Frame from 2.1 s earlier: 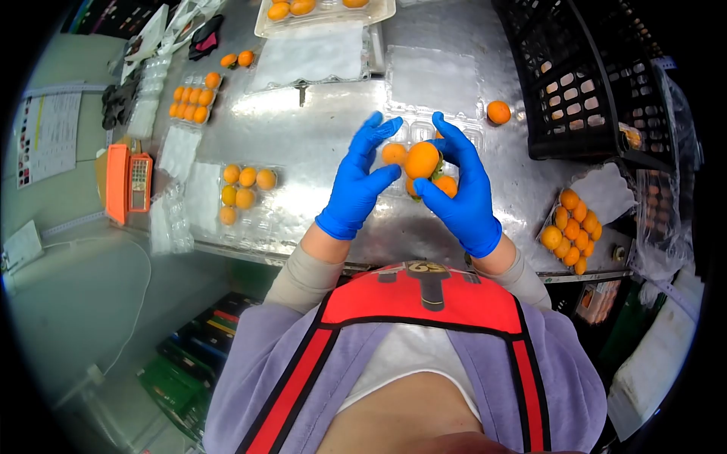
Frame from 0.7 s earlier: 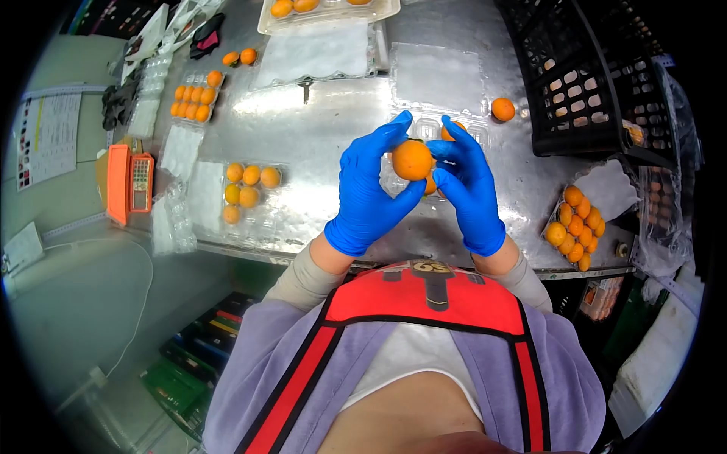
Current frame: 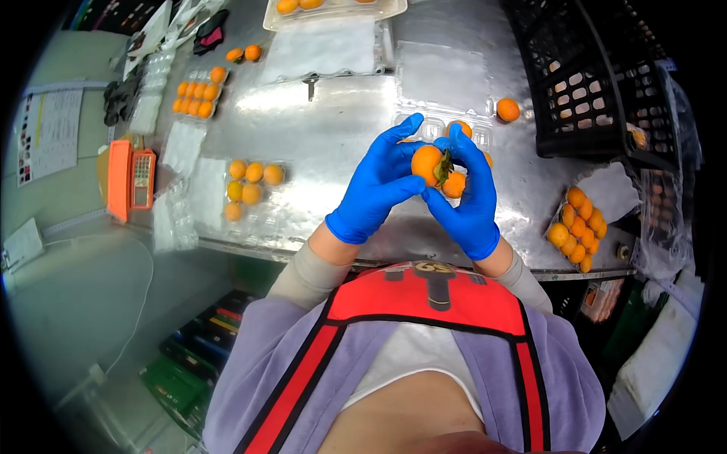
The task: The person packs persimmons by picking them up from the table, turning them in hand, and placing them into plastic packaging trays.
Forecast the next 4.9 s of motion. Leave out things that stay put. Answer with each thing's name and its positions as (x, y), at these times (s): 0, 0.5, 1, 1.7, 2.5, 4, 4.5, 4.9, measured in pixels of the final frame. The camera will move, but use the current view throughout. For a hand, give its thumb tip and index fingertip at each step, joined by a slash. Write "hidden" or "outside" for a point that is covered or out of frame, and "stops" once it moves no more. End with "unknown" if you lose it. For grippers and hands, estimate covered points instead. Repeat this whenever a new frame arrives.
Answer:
orange persimmon: (429, 165) (379, 150) (222, 91) (198, 74) (208, 73) stops
left hand: (425, 186)/(414, 121) (385, 176)/(358, 124) (227, 91)/(215, 89) (202, 73)/(192, 74) (403, 187)/(405, 162) (453, 206)/(450, 142) (440, 184)/(445, 128) (446, 194)/(441, 124)
right hand: (428, 190)/(452, 137) (435, 173)/(446, 123) (431, 151)/(441, 112) (455, 143)/(467, 116) (490, 186)/(498, 166) (462, 190)/(455, 143) (449, 192)/(484, 144) (445, 200)/(482, 145)

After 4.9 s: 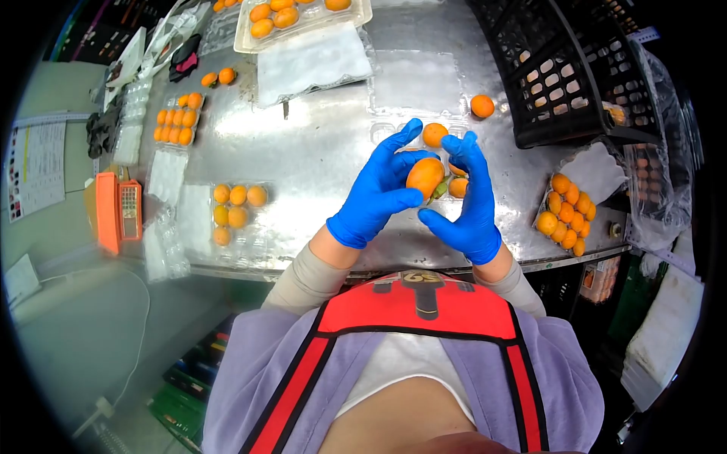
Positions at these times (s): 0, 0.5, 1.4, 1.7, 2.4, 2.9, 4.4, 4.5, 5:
orange persimmon: (425, 178) (426, 171) (415, 171) (418, 175) (417, 184) (400, 166) (496, 165) (494, 163) (495, 171)
left hand: (424, 198)/(414, 129) (427, 199)/(406, 126) (411, 188)/(411, 144) (419, 201)/(410, 147) (423, 205)/(415, 154) (405, 185)/(394, 140) (438, 202)/(442, 176) (451, 193)/(459, 169) (459, 194)/(473, 178)
right hand: (425, 204)/(455, 145) (425, 191)/(446, 131) (416, 192)/(433, 136) (424, 176)/(423, 141) (429, 157)/(417, 136) (448, 160)/(440, 144) (482, 171)/(502, 155) (483, 167)/(502, 153) (496, 200)/(519, 180)

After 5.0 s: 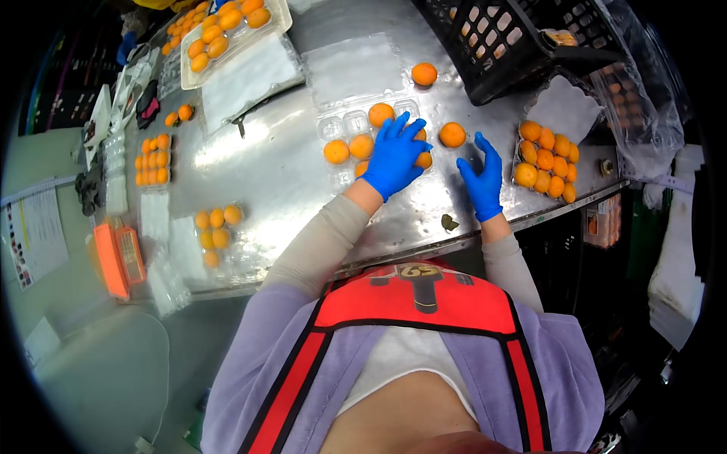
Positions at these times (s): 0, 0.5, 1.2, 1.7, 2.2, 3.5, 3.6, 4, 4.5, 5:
orange persimmon: (421, 159) (402, 157) (362, 158) (356, 166) (358, 168) (317, 158) (298, 157) (183, 156) (176, 128) (177, 129)
left hand: (419, 167)/(428, 147) (397, 171)/(397, 129) (362, 176)/(351, 127) (365, 194)/(324, 127) (365, 196)/(324, 132) (337, 173)/(291, 127) (320, 171)/(270, 129) (192, 152)/(169, 153) (185, 124)/(169, 130) (172, 134)/(151, 144)
right hand: (459, 163)/(479, 137) (419, 168)/(404, 127) (366, 183)/(363, 129) (369, 179)/(369, 118) (366, 166)/(359, 124) (378, 141)/(376, 105) (376, 141)/(372, 109) (440, 118)/(442, 96) (458, 139)/(478, 117) (440, 139)/(465, 110)

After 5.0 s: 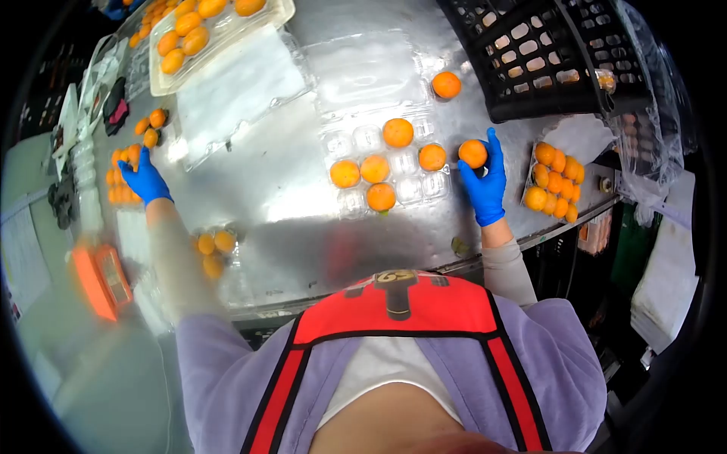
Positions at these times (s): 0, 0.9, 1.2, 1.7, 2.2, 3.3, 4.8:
orange persimmon: (473, 153) (294, 298) (179, 219) (147, 164) (145, 144) (150, 139) (139, 156)
left hand: (145, 148)/(122, 160) (291, 330)/(260, 268) (164, 233)/(165, 203) (141, 171)/(135, 148) (131, 144)/(137, 130) (125, 135)/(142, 120) (155, 165)/(124, 141)
right hand: (462, 164)/(491, 133) (471, 148)/(536, 88) (558, 20)/outside (560, 28)/(568, 16) (563, 32)/(571, 17) (564, 33)/(568, 16) unknown

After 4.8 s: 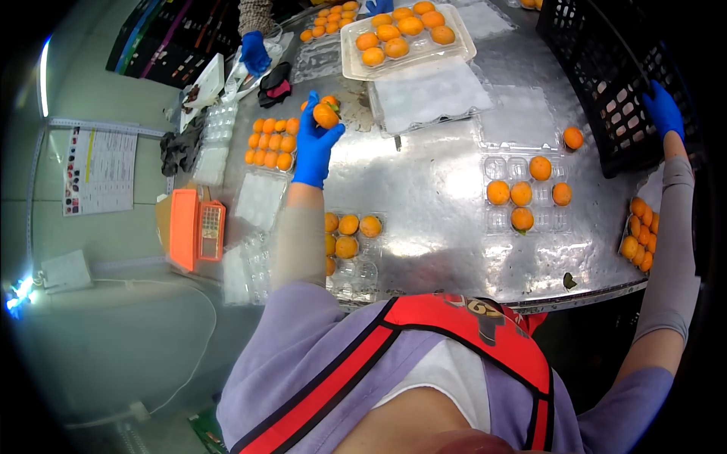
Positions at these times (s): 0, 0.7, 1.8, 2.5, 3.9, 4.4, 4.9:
orange persimmon: (326, 115) (397, 153) (480, 189) (474, 182) (473, 190) (466, 187) (457, 194)
left hand: (341, 128)/(315, 97) (414, 178)/(384, 128) (463, 194)/(471, 161) (452, 182)/(470, 162) (452, 182)/(466, 163) (441, 169)/(467, 160) (435, 166)/(456, 170)

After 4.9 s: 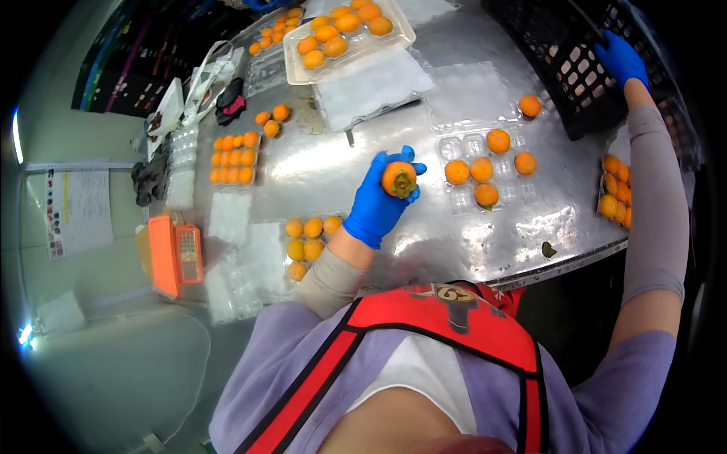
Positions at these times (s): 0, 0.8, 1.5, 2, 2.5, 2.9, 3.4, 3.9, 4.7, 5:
orange persimmon: (399, 179) (414, 168) (438, 177) (418, 175) (409, 170) stops
orange persimmon: (486, 194) (486, 194) (486, 194) (486, 194) (488, 194) (485, 198) (465, 193) (468, 187) (463, 191) (463, 192)
left hand: (381, 155)/(404, 156) (428, 196)/(409, 141) (442, 199)/(428, 148) (419, 187)/(422, 160) (418, 187)/(407, 151) (459, 203)/(457, 159) (462, 216)/(459, 161) (462, 217)/(443, 142) (452, 204)/(456, 154) (453, 207)/(454, 152)
right hand: (599, 45)/(603, 30) (578, 118)/(586, 101) (466, 185)/(474, 158) (524, 180)/(533, 164) (483, 202)/(506, 172) (483, 216)/(517, 170) (469, 218)/(500, 160) (467, 209)/(497, 148) (471, 208)/(505, 159) (485, 200)/(506, 159)

